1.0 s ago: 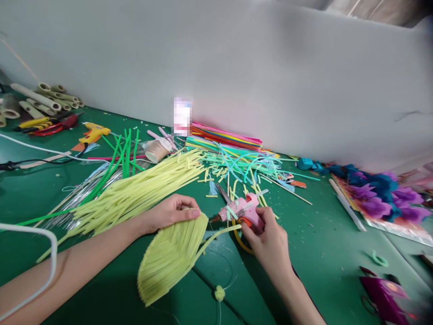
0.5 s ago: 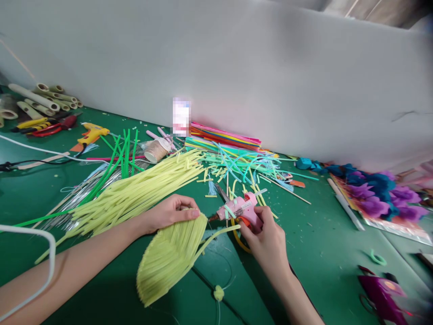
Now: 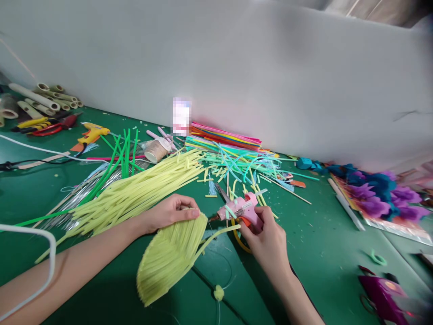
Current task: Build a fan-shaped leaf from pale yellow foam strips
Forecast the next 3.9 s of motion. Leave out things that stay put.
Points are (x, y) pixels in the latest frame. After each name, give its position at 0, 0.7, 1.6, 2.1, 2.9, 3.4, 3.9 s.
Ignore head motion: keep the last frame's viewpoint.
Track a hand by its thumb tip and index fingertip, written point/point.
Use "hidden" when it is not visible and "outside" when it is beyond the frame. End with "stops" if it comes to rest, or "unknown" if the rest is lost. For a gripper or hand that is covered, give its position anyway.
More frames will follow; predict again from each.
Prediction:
pale yellow fan-shaped leaf: (170, 255) (170, 255) (169, 257) (175, 271) (176, 275) (174, 274) (172, 271)
pink hot glue gun: (242, 209) (281, 200) (301, 215) stops
left hand: (201, 213)/(197, 218) (201, 214)/(197, 218) (203, 215)/(200, 216) (208, 244)/(205, 232) (212, 242)/(200, 239) (215, 240)/(208, 241) (211, 234)/(205, 237)
right hand: (242, 221)/(251, 216) (276, 209)/(288, 207) (221, 226)/(217, 233) (218, 224)/(215, 229) (216, 227)/(213, 230) (217, 231)/(211, 230) (203, 254)/(203, 238)

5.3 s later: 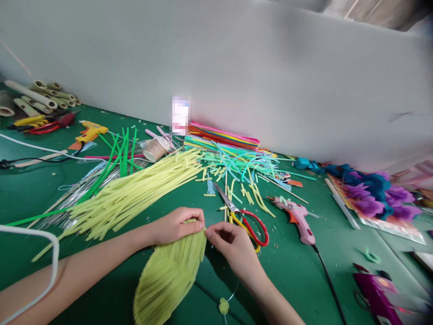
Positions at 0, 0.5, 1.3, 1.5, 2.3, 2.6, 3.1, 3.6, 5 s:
pale yellow fan-shaped leaf: (169, 271) (170, 271) (186, 223) (188, 206) (200, 218) (200, 218) (201, 218) (198, 210) (186, 195)
left hand: (206, 225)/(200, 232) (207, 223)/(203, 231) (199, 202)/(200, 201) (193, 191)/(193, 184) (203, 217)/(210, 209) (203, 216)/(210, 208) (204, 216)/(210, 207) (203, 207)/(206, 196) (192, 198)/(195, 184)
right hand: (205, 231)/(205, 236) (206, 230)/(205, 238) (258, 211)/(256, 201) (270, 218)/(270, 211) (224, 221)/(222, 217) (226, 224)/(221, 217) (227, 224)/(222, 214) (228, 224)/(227, 209) (238, 216)/(238, 208)

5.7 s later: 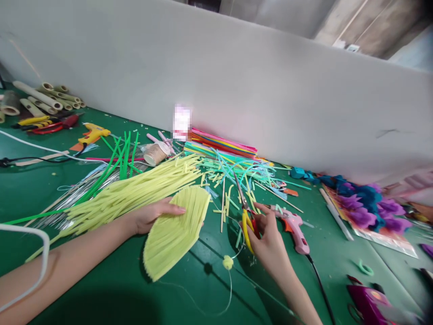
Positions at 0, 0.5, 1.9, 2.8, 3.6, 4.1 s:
pale yellow fan-shaped leaf: (176, 231) (172, 225) (168, 235) (166, 236) (166, 237) (166, 240)
scissors with red and yellow handles: (246, 215) (254, 218) (235, 228) (233, 227) (232, 235) (233, 220)
left hand: (187, 212)/(197, 210) (184, 205)/(192, 205) (182, 217)/(188, 214) (182, 217)/(188, 213) (181, 220)/(187, 215) (180, 225)/(182, 217)
right hand: (244, 221)/(253, 205) (236, 232)/(255, 202) (238, 236)/(232, 216) (238, 232)/(232, 220) (229, 233)/(235, 239) (236, 227)/(235, 215)

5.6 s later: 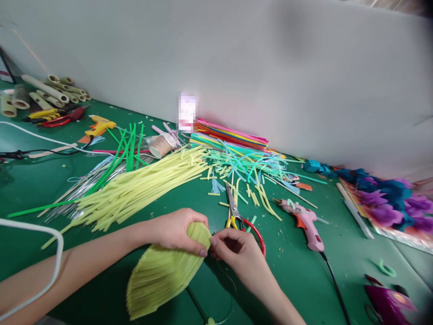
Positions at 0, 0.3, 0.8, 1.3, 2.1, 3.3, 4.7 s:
pale yellow fan-shaped leaf: (167, 271) (166, 272) (168, 267) (186, 246) (202, 202) (189, 175) (191, 188)
left hand: (209, 259)/(204, 241) (209, 260)/(203, 241) (209, 236)/(206, 232) (210, 233)/(214, 228) (195, 202)/(201, 185) (191, 193)/(194, 175) (192, 182)/(199, 181)
right hand: (208, 239)/(210, 247) (207, 241)/(211, 247) (208, 238)/(210, 245) (222, 226)/(222, 233) (243, 218)/(236, 204) (245, 241)/(242, 218) (235, 232)/(235, 214)

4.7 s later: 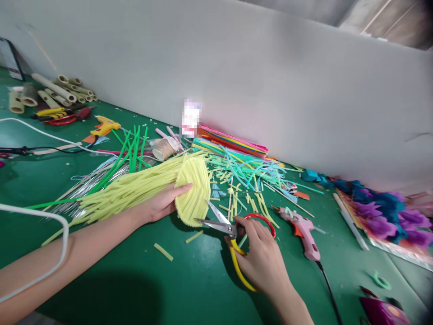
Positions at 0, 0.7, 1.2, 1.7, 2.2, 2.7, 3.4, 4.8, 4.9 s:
pale yellow fan-shaped leaf: (193, 191) (191, 195) (190, 195) (191, 196) (191, 196) (192, 196) (184, 176) (200, 196) (200, 196)
scissors with red and yellow handles: (236, 234) (219, 242) (214, 242) (215, 244) (216, 246) (217, 247) (229, 244) (225, 247) (225, 247)
left hand: (194, 186)/(201, 185) (194, 187)/(199, 186) (194, 186)/(199, 185) (195, 187)/(199, 187) (195, 188)/(199, 188) (195, 188)/(200, 188) (184, 175)/(186, 168) (205, 208)/(208, 190) (205, 208)/(209, 191)
right hand: (234, 238)/(234, 219) (230, 255)/(219, 230) (220, 249)/(213, 231) (211, 250)/(214, 235) (223, 248)/(216, 240) (224, 248)/(218, 247) (225, 245)/(231, 240) (230, 228)/(229, 235) (229, 229)/(229, 237)

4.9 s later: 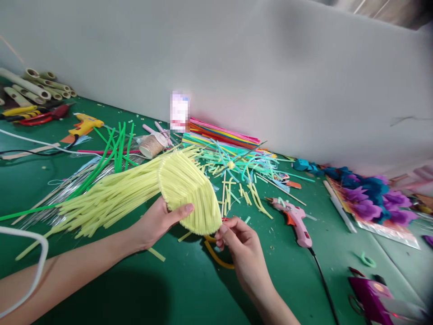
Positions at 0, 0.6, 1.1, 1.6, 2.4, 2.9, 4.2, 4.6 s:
pale yellow fan-shaped leaf: (189, 193) (189, 195) (192, 204) (185, 192) (189, 197) (186, 194) (190, 202) (190, 200)
left hand: (194, 205)/(199, 187) (194, 210)/(197, 187) (201, 223)/(206, 206) (193, 205)/(194, 179) (195, 214)/(202, 194) (195, 209)/(200, 188) (199, 221)/(207, 206) (198, 219)/(205, 202)
right hand: (221, 225)/(222, 233) (221, 224)/(221, 231) (225, 224)/(225, 226) (225, 221)/(221, 219) (222, 225)/(224, 234) (215, 228)/(215, 233) (213, 228)/(213, 235) (211, 231)/(209, 232)

